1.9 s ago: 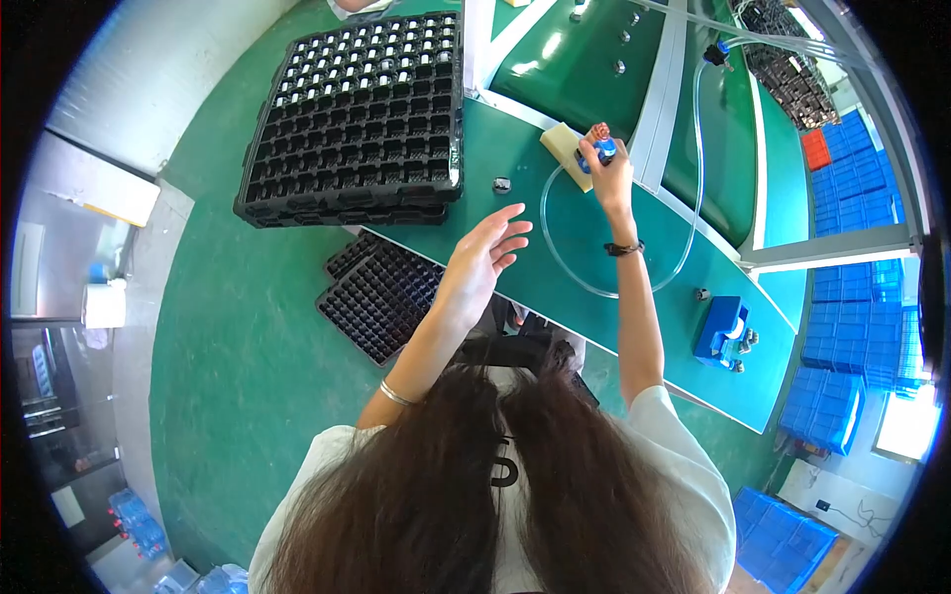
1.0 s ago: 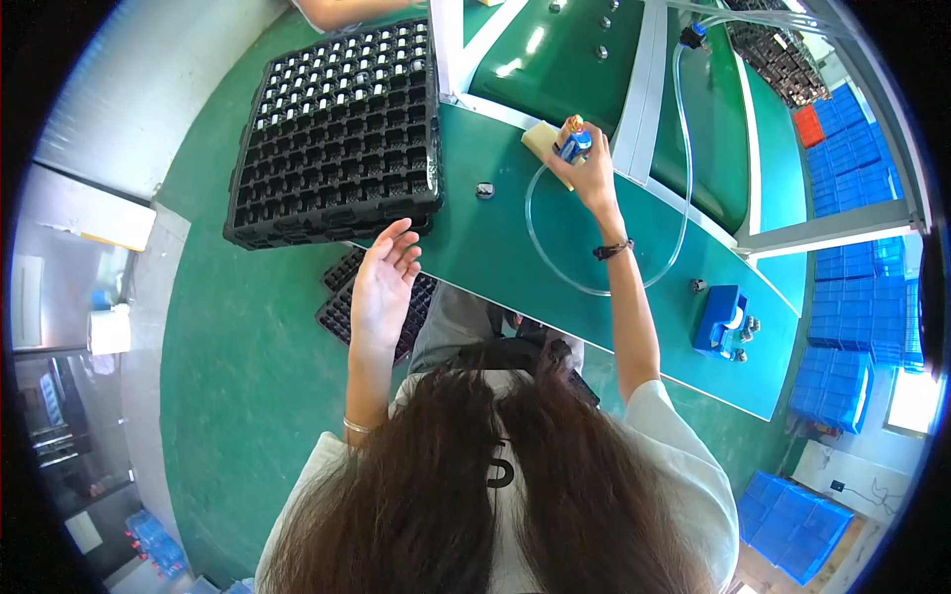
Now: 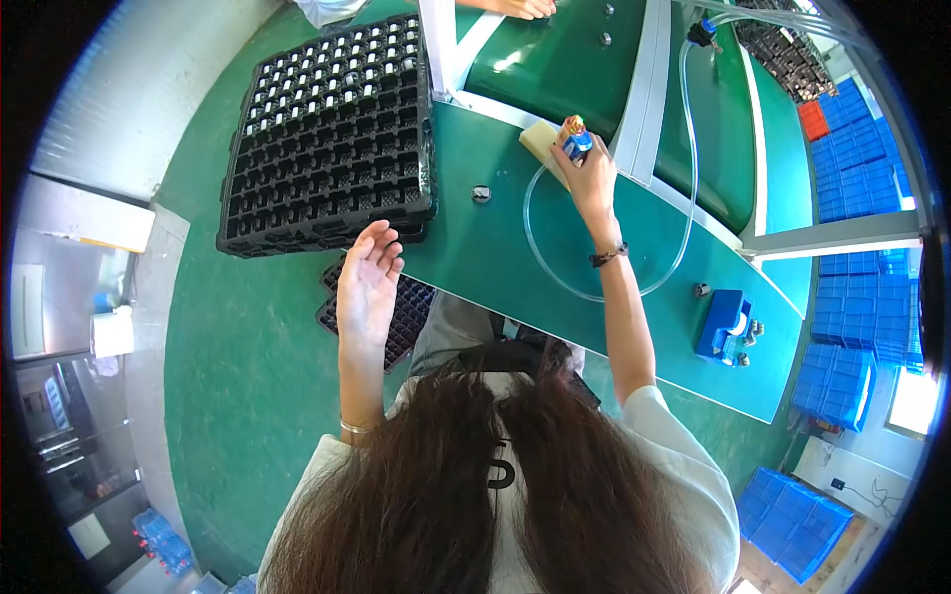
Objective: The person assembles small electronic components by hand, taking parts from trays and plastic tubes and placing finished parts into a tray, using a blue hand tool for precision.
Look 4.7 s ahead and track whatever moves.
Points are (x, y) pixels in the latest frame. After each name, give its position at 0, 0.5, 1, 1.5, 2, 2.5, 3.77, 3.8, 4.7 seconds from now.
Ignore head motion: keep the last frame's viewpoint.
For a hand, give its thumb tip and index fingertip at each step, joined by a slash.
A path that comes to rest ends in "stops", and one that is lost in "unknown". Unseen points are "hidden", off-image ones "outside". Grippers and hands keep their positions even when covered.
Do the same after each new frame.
blue and tan hand tool: (575, 138) (574, 137) (581, 147) (572, 136) (582, 125) (607, 68) (586, 223) (585, 222) (594, 200)
right hand: (555, 147)/(579, 138) (553, 142)/(576, 135) (560, 153)/(584, 148) (551, 143)/(576, 141) (562, 128)/(571, 114) (591, 65)/(604, 61) (635, 201)/(593, 187) (636, 201)/(594, 187) (586, 188)/(586, 175)

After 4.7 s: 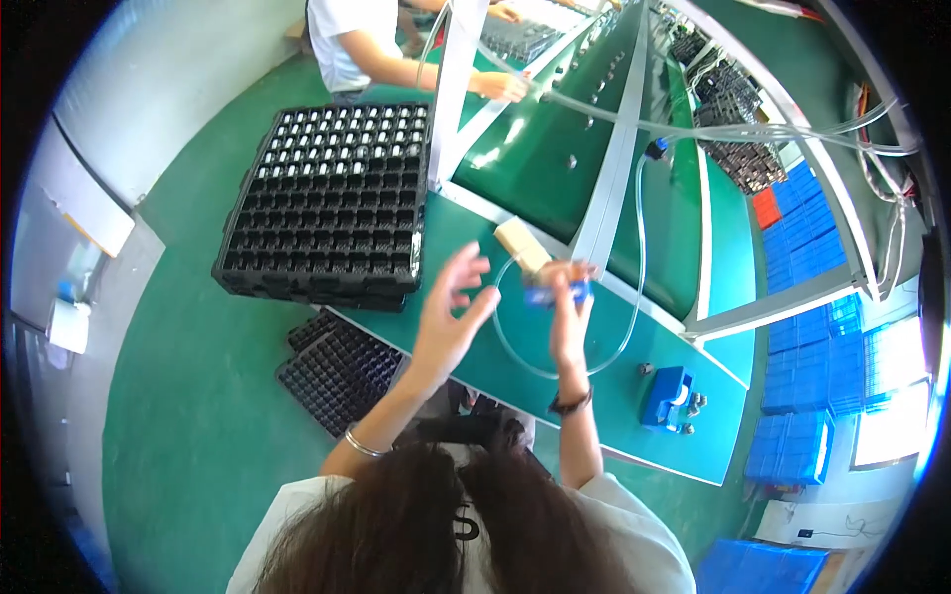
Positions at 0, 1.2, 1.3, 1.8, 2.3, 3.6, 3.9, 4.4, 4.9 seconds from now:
blue and tan hand tool: (559, 288) (546, 237) (544, 238) (552, 237) (567, 174) (580, 259) (558, 271) (565, 281) (550, 298)
small metal component: hidden hidden hidden hidden hidden hidden hidden (358, 179) (336, 162)
left hand: (493, 296)/(478, 254) (389, 506)/(250, 357) (357, 542)/(217, 417) outside/(199, 549) (281, 186)/(281, 138) (343, 154)/(341, 149) (363, 168)/(353, 164) (356, 172)/(347, 166) (340, 163)/(339, 153)
right hand: (554, 277)/(554, 267) (535, 268)/(563, 237) (536, 269)/(563, 239) (528, 238)/(544, 233) (559, 171)/(568, 171) (570, 243)/(568, 244) (557, 252)/(554, 256) (561, 269)/(559, 263) (541, 285)/(540, 279)

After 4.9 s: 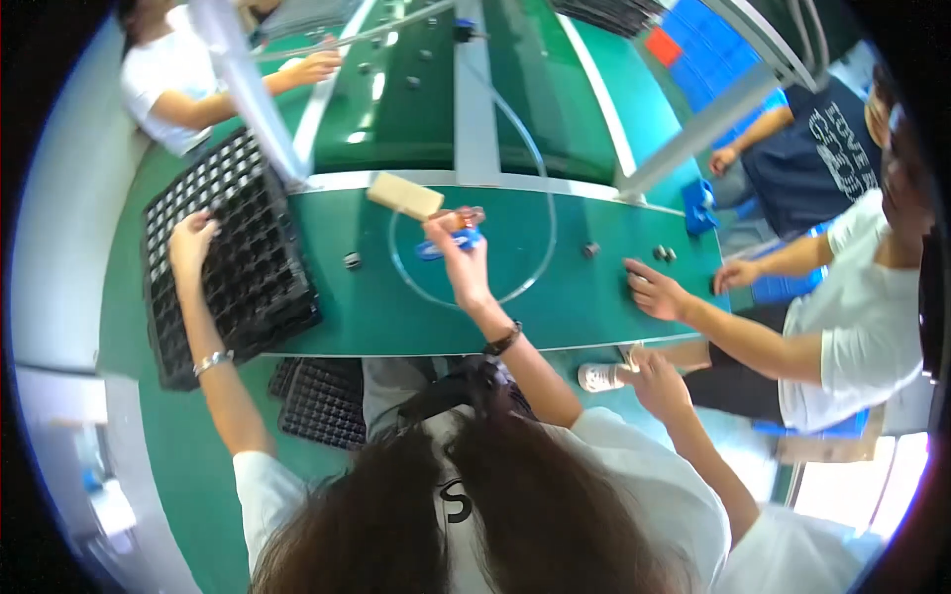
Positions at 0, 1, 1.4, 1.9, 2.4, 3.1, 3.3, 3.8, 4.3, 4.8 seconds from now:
blue and tan hand tool: (452, 235) (453, 273) (451, 279) (460, 286) (484, 207) (426, 175) (426, 176) (425, 178) (427, 137) (439, 90)
small metal component: (211, 223) (431, 279) (430, 284) (435, 288) hidden hidden hidden hidden hidden hidden
left hand: (214, 221)/(209, 213) (406, 289)/(419, 279) (409, 296)/(421, 285) (419, 305)/(429, 295) (377, 297)/(390, 277) unknown
right hand: (434, 227)/(435, 221) (470, 245)/(448, 242) (459, 256)/(440, 251) (456, 266)/(436, 269) (457, 209)/(459, 212) (405, 183)/(422, 178) (406, 194)/(426, 170) (404, 199)/(426, 164) (404, 143)/(414, 141) (426, 93)/(437, 85)

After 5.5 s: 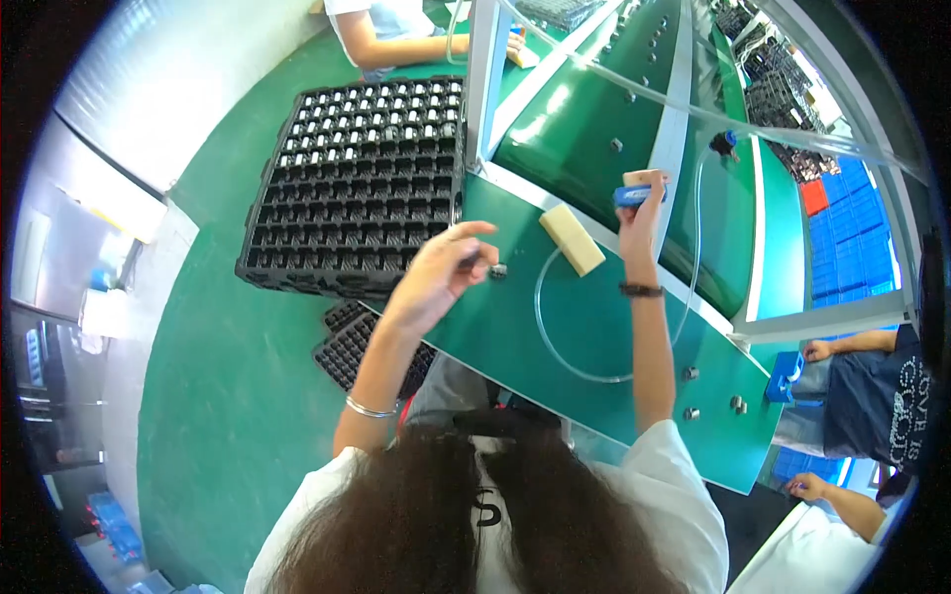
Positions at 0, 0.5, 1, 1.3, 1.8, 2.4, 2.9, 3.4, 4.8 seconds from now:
blue and tan hand tool: (637, 193) (582, 305) (583, 319) (583, 322) (578, 318) (598, 226) (592, 230) (594, 204) (568, 294)
small metal component: (470, 261) (548, 309) (549, 331) (550, 331) (541, 322) hidden hidden hidden (613, 167)
left hand: (468, 237)/(490, 234) (538, 303)/(546, 278) (545, 325)/(554, 305) (547, 324)/(556, 306) (542, 319)/(542, 287) (487, 312)/(507, 303) (434, 319)/(455, 309) (364, 192)/(367, 182) (497, 287)/(524, 302)
right hand: (651, 175)/(642, 179) (607, 292)/(584, 274) (609, 303)/(580, 292) (610, 306)/(581, 296) (594, 304)/(572, 296) (577, 222)/(597, 221) (567, 244)/(607, 223) (573, 206)/(586, 197) (601, 275)/(576, 262)

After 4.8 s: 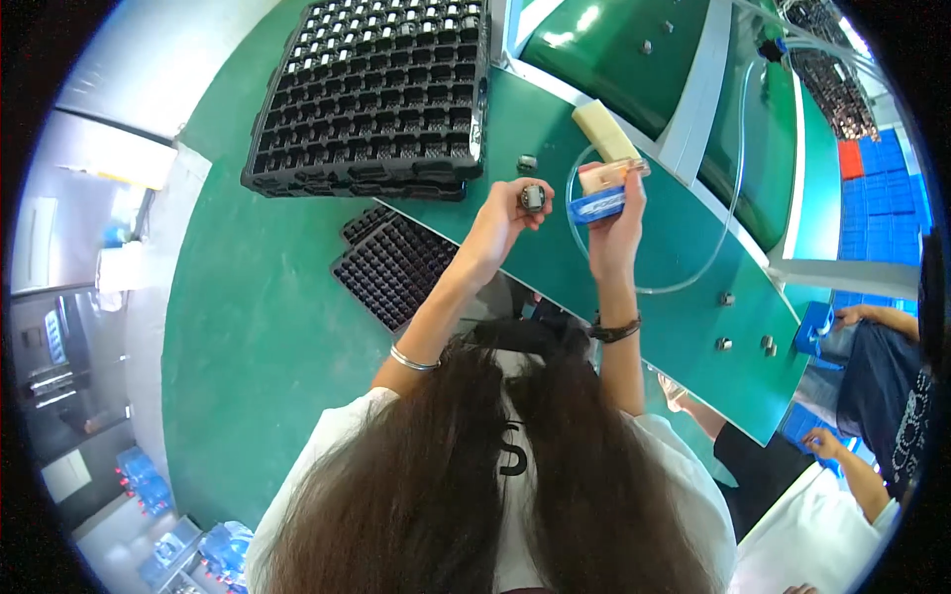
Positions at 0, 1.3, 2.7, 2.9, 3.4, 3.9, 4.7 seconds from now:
blue and tan hand tool: (602, 192) (591, 238) (629, 132) (627, 127) (619, 122) (641, 112) (666, 58)
small metal component: (532, 198) (555, 231) hidden hidden hidden hidden hidden
left hand: (521, 179)/(552, 197) (555, 234)/(561, 227) unknown
right hand: (638, 173)/(610, 158) (611, 221)/(587, 210) (640, 151)/(652, 136) (609, 137)/(635, 126) (603, 128)/(628, 123) (621, 103)/(630, 105) (649, 50)/(664, 54)

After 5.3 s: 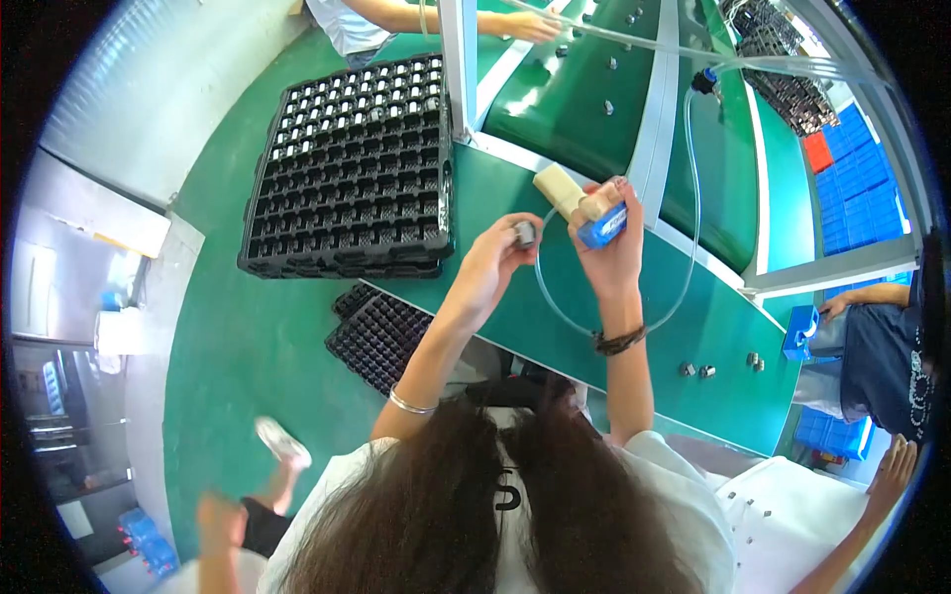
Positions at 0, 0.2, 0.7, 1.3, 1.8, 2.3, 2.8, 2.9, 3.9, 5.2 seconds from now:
blue and tan hand tool: (602, 217) (599, 255) (595, 284) (606, 214) (583, 185) (584, 186) (588, 187) (591, 185) (621, 103) (576, 286)
small metal component: (523, 233) (555, 243) (556, 259) hidden hidden hidden hidden hidden (613, 89) (613, 89)
small metal component: hidden hidden hidden hidden hidden hidden hidden hidden (316, 129) (538, 279)
left hand: (510, 229)/(538, 229) (548, 255)/(559, 245) (556, 288)/(558, 271) (501, 254)/(515, 242) (478, 275)/(501, 270) (430, 278)/(453, 269) (352, 223)/(361, 211) (341, 198)/(343, 188) (317, 128)/(315, 126) (539, 289)/(539, 266)
right hand: (633, 187)/(615, 184) (634, 229)/(604, 220) (622, 267)/(595, 250) (593, 208)/(597, 203) (565, 202)/(595, 175) (562, 208)/(599, 175) (571, 185)/(584, 175) (572, 182)/(585, 173) (607, 100)/(618, 102) (592, 267)/(563, 262)

